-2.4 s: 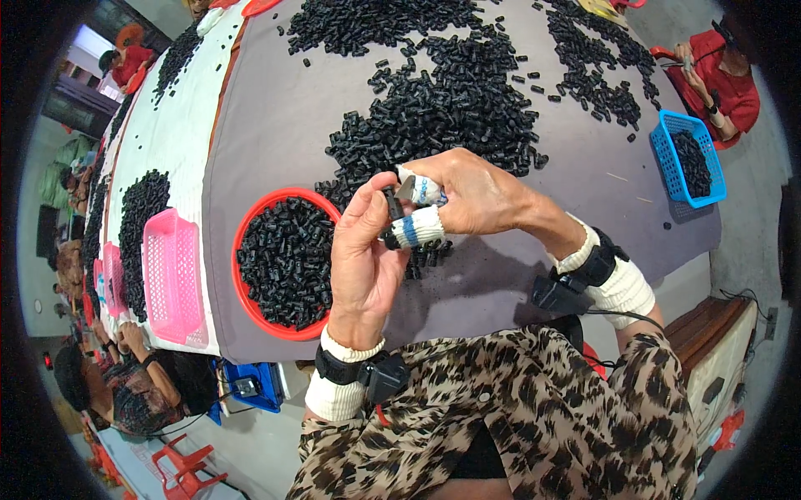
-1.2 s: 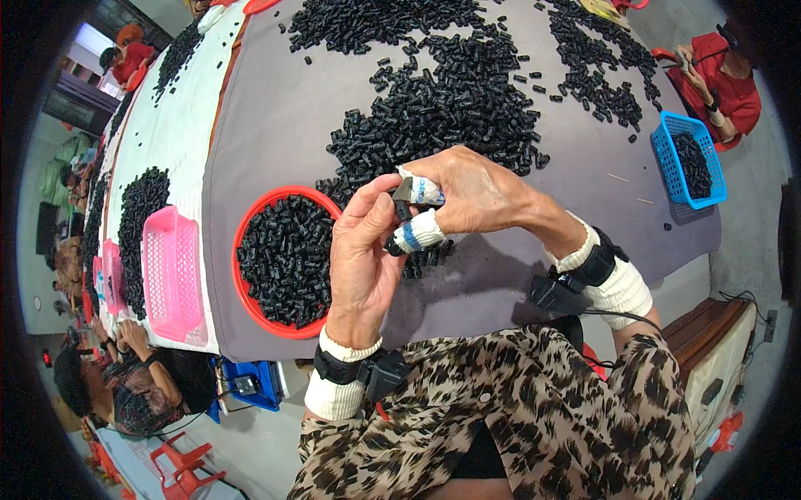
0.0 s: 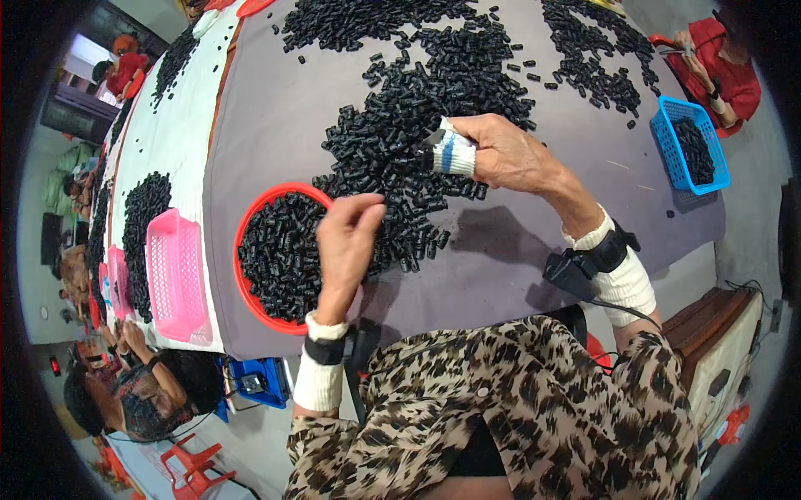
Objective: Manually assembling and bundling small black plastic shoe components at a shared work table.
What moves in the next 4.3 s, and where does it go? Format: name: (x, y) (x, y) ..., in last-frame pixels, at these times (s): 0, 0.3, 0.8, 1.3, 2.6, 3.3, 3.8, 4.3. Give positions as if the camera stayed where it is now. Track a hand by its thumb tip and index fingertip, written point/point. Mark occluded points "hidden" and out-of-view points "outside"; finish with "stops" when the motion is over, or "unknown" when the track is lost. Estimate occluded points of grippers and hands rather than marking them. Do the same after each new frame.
small trimming knife with wrapped handle: (434, 137) (448, 142) (394, 148) (349, 136) (386, 129) (374, 111) (358, 145) (364, 153)
small black plastic piece: hidden hidden (361, 184) (323, 174) (345, 145) (334, 153) (343, 165) (354, 172)
left hand: (377, 210)/(375, 200) (419, 200)/(414, 192) (344, 188)/(339, 157) (299, 185)/(299, 155) (327, 147)/(337, 127) (304, 147)/(328, 124) (309, 158)/(333, 134) (328, 159)/(345, 138)
right hand: (445, 154)/(458, 159) (459, 160)/(464, 163) (388, 190)/(392, 167) (342, 189)/(347, 159) (353, 185)/(342, 123) (362, 180)/(368, 131) (355, 205)/(367, 160) (360, 203)/(368, 165)

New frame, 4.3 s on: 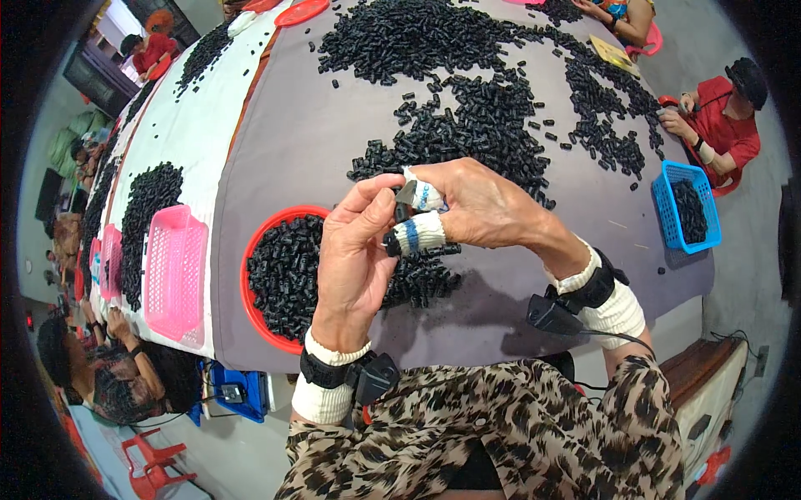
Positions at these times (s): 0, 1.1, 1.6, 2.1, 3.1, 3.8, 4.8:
small trimming knife with wrapped handle: (408, 192) (415, 196) (418, 197) (419, 202) (417, 204) (475, 150) (452, 186)
small black plastic piece: (400, 210) (408, 214) (411, 217) (413, 222) (408, 214) hidden hidden
left hand: (379, 194)/(395, 176) (385, 194)/(403, 177) (390, 197)/(404, 185) (397, 201)/(405, 189) (389, 196)/(403, 183) (357, 233)/(357, 224) (405, 212)/(407, 204)
right hand: (401, 239)/(407, 204) (407, 239)/(423, 214) (410, 248)/(428, 217) (413, 244)/(426, 222) (413, 246)/(422, 221) (479, 178)/(480, 186) (448, 215)/(454, 207)

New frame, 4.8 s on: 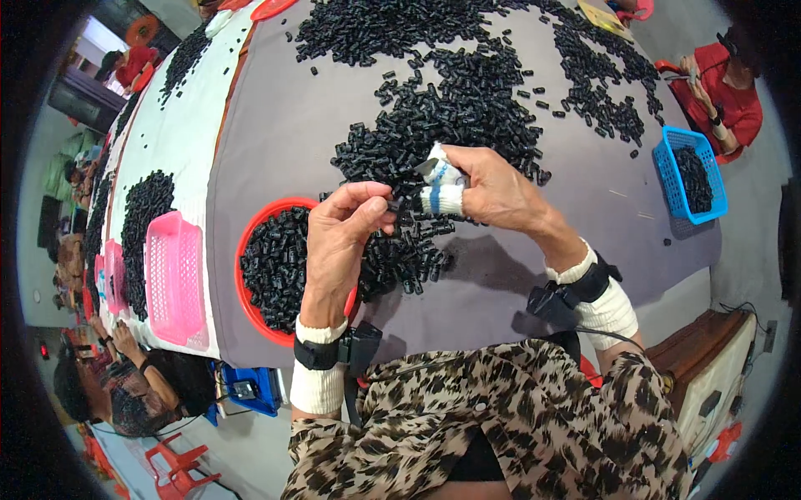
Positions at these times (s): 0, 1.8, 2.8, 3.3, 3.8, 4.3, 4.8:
small trimming knife with wrapped handle: (428, 166) (401, 173) (380, 169) (379, 179) (383, 186) (386, 184) (386, 193)
small black plastic piece: (396, 205) (374, 192) (365, 195) (372, 200) (377, 206) (378, 206) (379, 213)
left hand: (381, 199)/(383, 189) (365, 192)/(366, 162) (347, 197)/(354, 161) (350, 196)/(359, 165) (354, 197)/(367, 169) stops
right hand: (425, 198)/(432, 189) (389, 212)/(399, 191) (374, 223)/(391, 188) (376, 228)/(390, 194) (381, 233)/(397, 205) (385, 235)/(396, 203) (382, 240)/(394, 209)

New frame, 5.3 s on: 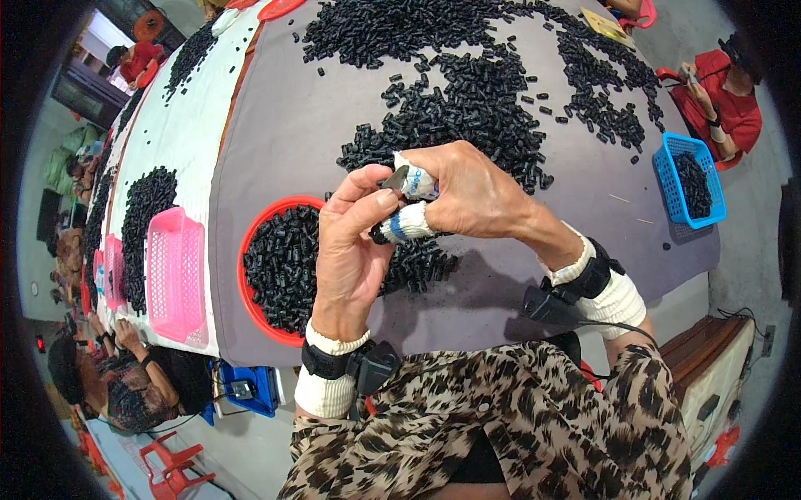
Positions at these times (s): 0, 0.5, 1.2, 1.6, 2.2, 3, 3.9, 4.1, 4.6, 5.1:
small trimming knife with wrapped handle: (399, 177) (403, 172) (395, 189) (393, 199) (457, 140) (517, 123) (451, 194) (454, 192) (519, 183) (443, 175)
small black plastic piece: (393, 200) (388, 196) (390, 209) (388, 216) hidden hidden hidden hidden hidden hidden
heap of black plastic pieces: (433, 149) (433, 149) (433, 149) (433, 149) (433, 149) (442, 164) (435, 187) (436, 194) (430, 194) (427, 195)
left hand: (384, 195)/(384, 168) (367, 183)/(383, 168) (371, 192)/(381, 176) (369, 194)/(378, 178) (269, 230)/(267, 220) (434, 197)/(425, 162) (434, 195)/(430, 174) (424, 194)/(421, 173) (453, 273)/(456, 236) (399, 226)/(394, 208)
right hand: (393, 224)/(403, 196) (394, 218)/(411, 192) (394, 235)/(412, 208) (407, 228)/(411, 214) (446, 170)/(464, 177) (514, 141)/(516, 143) (462, 206)/(463, 199) (458, 212)/(460, 201) (522, 193)/(521, 183) (449, 189)/(449, 183)

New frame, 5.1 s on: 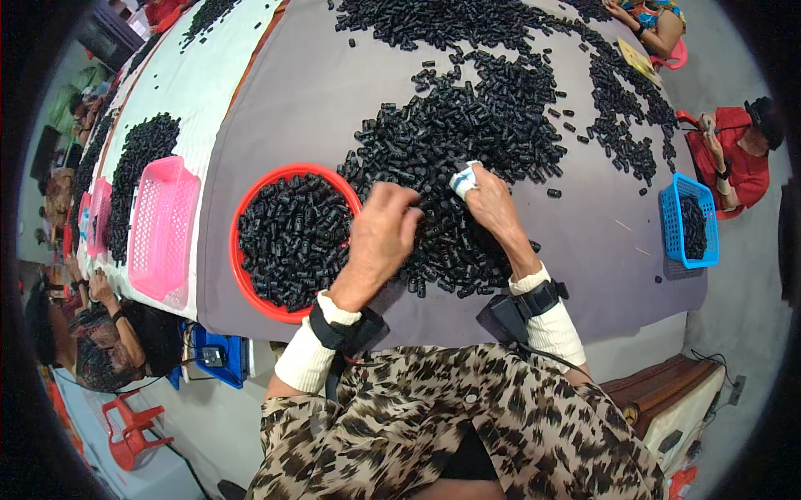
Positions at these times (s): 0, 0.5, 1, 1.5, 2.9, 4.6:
small trimming knife with wrapped handle: (462, 169) (458, 158) (491, 178) (490, 177) (467, 174) (453, 184)
small black plastic piece: hidden hidden hidden hidden (425, 183) (443, 204)
heap of black plastic pieces: (446, 185) (447, 187) (450, 190) (470, 180) (453, 173) (453, 173)
left hand: (413, 211)/(412, 191) (405, 198)/(398, 181) (406, 195)/(401, 180) (415, 188)/(407, 177) (412, 174)/(424, 162) (429, 189)/(444, 172)
right hand: (467, 184)/(466, 177) (466, 174)/(465, 169) (500, 190)/(496, 191) (485, 192)/(487, 192) (465, 194)/(469, 194) (441, 228)/(452, 199)

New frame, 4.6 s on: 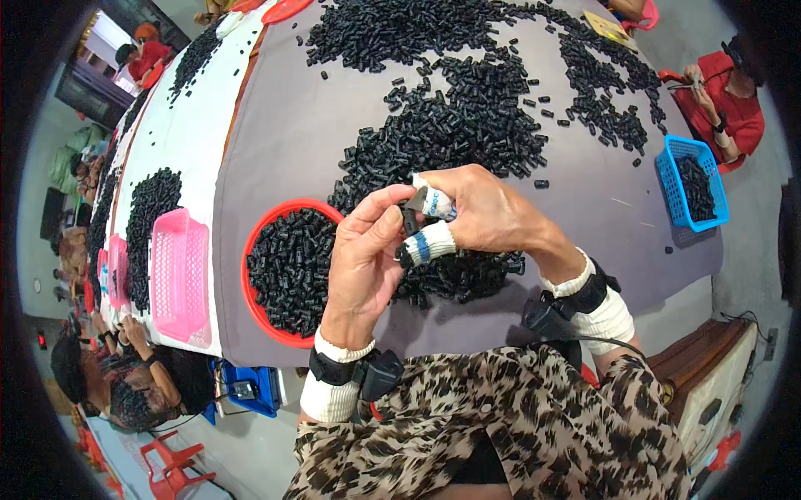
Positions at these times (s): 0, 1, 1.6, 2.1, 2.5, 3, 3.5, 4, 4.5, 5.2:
left hand: (392, 209)/(407, 189) (393, 207)/(403, 186) (379, 198)/(402, 177) stops
right hand: (412, 243)/(422, 213) (409, 239)/(424, 212) (410, 230)/(423, 207) (400, 248)/(414, 213) (396, 251)/(410, 213) (397, 245)/(410, 215) (398, 247)/(404, 207) (399, 249)/(392, 203) (400, 246)/(405, 207) (406, 246)/(412, 217)

